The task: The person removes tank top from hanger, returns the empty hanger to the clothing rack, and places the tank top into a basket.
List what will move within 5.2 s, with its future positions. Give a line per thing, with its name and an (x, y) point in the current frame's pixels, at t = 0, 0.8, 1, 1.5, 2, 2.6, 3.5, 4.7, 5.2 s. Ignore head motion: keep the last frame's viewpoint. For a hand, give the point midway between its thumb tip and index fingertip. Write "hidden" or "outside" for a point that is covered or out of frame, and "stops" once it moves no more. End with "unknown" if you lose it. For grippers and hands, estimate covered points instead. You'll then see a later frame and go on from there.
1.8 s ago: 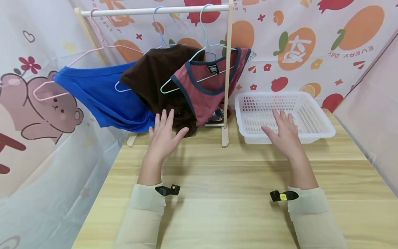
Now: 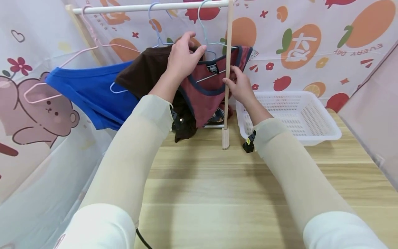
pink tank top with dark trim: (207, 90) (208, 85) (198, 90) (195, 103) (200, 120) (208, 133) (210, 132) (212, 128) (215, 128)
mint green hanger: (205, 55) (193, 46) (182, 57) (164, 84) (181, 110) (192, 133) (191, 132) (208, 114) (213, 114)
left hand: (190, 38) (179, 33) (167, 46) (147, 76) (162, 104) (178, 128) (174, 129) (191, 111) (198, 109)
right hand: (215, 72) (217, 71) (216, 71) (221, 70) (214, 93) (230, 119) (251, 111) (197, 144) (196, 144)

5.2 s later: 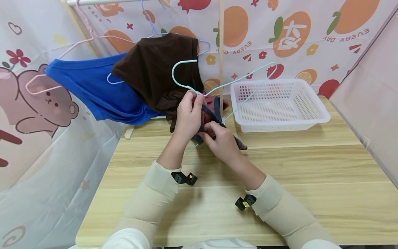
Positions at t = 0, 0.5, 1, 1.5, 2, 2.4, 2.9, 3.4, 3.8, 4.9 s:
pink tank top with dark trim: (210, 116) (209, 121) (207, 120) (206, 126) (207, 129) (208, 130) (208, 130) (210, 129) (210, 130) (210, 133)
mint green hanger: (207, 102) (209, 102) (208, 98) (195, 86) (172, 80) (161, 87) (170, 72) (184, 43) (193, 49) (197, 53)
left hand: (192, 97) (193, 97) (191, 93) (173, 80) (147, 75) (139, 82) (155, 58) (173, 23) (182, 27) (202, 106)
right hand: (192, 132) (198, 128) (199, 133) (196, 140) (201, 140) (206, 142) (208, 147) stops

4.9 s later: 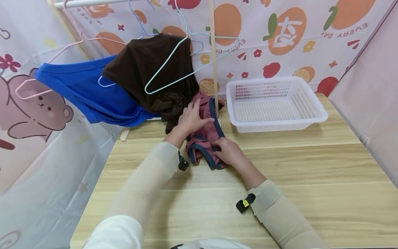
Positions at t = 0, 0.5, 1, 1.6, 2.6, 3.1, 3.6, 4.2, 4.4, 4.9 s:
pink tank top with dark trim: (205, 133) (205, 133) (202, 132) (183, 131) (189, 136) (181, 138) (203, 132) (210, 140) (207, 139) (194, 126)
left hand: (196, 106) (196, 114) (189, 114) (181, 116) (181, 118) (167, 124) (179, 119) (213, 133) (212, 131) (198, 119)
right hand: (203, 149) (202, 151) (200, 151) (198, 131) (185, 154) (208, 124) (229, 114) (211, 118) (210, 120) (200, 123)

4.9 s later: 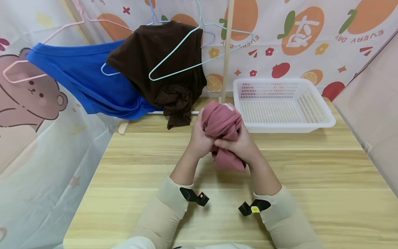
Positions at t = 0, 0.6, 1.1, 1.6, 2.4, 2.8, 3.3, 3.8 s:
pink tank top with dark trim: (224, 131) (219, 126) (216, 103) (238, 109) (236, 108) (223, 99) stops
left hand: (209, 118) (212, 113) (213, 113) (220, 120) (221, 123) (221, 125) (215, 122) unknown
right hand: (212, 122) (219, 121) (232, 93) (237, 103) (234, 92) (216, 56) (211, 54) unknown

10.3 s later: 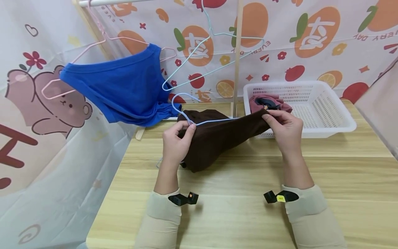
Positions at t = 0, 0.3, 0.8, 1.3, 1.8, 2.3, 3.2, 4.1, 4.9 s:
brown tank top: (215, 136) (216, 136) (216, 136) (214, 137) (209, 140) (212, 142) (212, 143) (211, 148) (208, 148)
light blue hanger: (198, 127) (198, 127) (199, 129) (198, 124) (198, 125) (202, 126) (212, 127) (208, 120) (162, 108)
left hand: (183, 126) (183, 125) (184, 128) (179, 123) (179, 122) (185, 122) (197, 125) (186, 122) (133, 115)
right hand: (255, 114) (258, 110) (263, 112) (253, 116) (227, 126) (221, 131) (194, 139) (199, 150) (206, 152)

